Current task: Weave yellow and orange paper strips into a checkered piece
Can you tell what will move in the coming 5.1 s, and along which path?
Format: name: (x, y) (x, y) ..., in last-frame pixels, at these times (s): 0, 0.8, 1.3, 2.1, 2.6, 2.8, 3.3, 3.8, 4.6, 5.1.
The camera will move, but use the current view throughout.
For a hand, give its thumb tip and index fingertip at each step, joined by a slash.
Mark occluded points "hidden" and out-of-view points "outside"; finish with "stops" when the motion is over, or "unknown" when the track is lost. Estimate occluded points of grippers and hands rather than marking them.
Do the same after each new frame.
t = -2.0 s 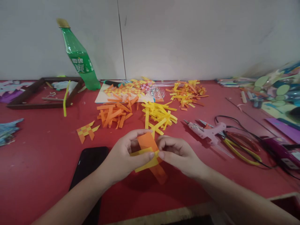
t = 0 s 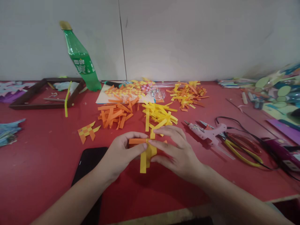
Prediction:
yellow and orange woven paper strips: (150, 150) (152, 160) (149, 152) (152, 154) (157, 147) (156, 147) (155, 148) (156, 148) (156, 149) (157, 151)
left hand: (149, 144)/(146, 139) (155, 159)/(157, 151) (149, 145)/(149, 139) (151, 144)/(151, 138) (155, 164)/(151, 126) (153, 161)/(150, 126) (153, 154)/(149, 128) (151, 152)/(149, 129) (151, 150)/(150, 129) (150, 149)/(149, 129)
right hand: (152, 158)/(150, 143) (159, 148)/(159, 153) (152, 161)/(153, 141) (159, 148)/(157, 148) (163, 139)/(161, 137) (163, 139)/(162, 137) (162, 140)/(160, 138) (162, 140)/(161, 138) (162, 140)/(161, 139) (161, 141)/(160, 141)

